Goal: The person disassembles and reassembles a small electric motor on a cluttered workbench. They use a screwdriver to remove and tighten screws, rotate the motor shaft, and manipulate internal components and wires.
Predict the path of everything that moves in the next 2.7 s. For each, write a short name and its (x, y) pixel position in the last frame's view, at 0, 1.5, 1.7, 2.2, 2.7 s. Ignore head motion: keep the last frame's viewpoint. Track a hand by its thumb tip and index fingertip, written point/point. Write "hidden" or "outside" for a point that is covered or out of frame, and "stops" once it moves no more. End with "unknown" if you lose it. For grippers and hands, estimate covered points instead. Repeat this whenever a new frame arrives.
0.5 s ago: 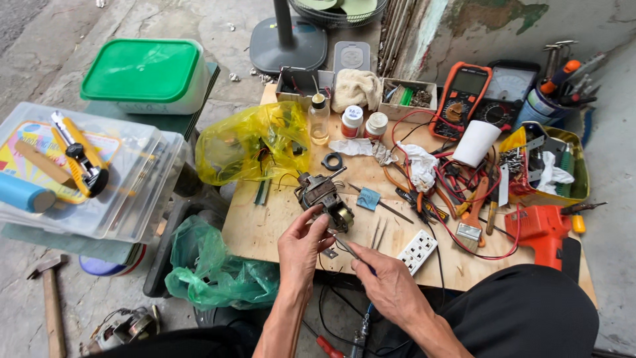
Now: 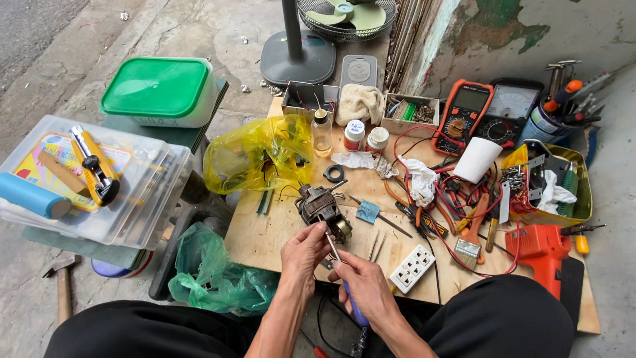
blue-handled screwdriver: (349, 289) (340, 273) (338, 272) (332, 271) (330, 270)
long thin metal screw: (323, 224) (317, 229) (314, 226) (312, 229) (309, 221)
left hand: (324, 224)/(322, 224) (314, 223)/(315, 230) (318, 234)/(320, 243) stops
right hand: (336, 265)/(329, 250) (328, 261)/(325, 252) (324, 254)/(322, 249) (324, 267)/(324, 264) (338, 265)/(320, 278)

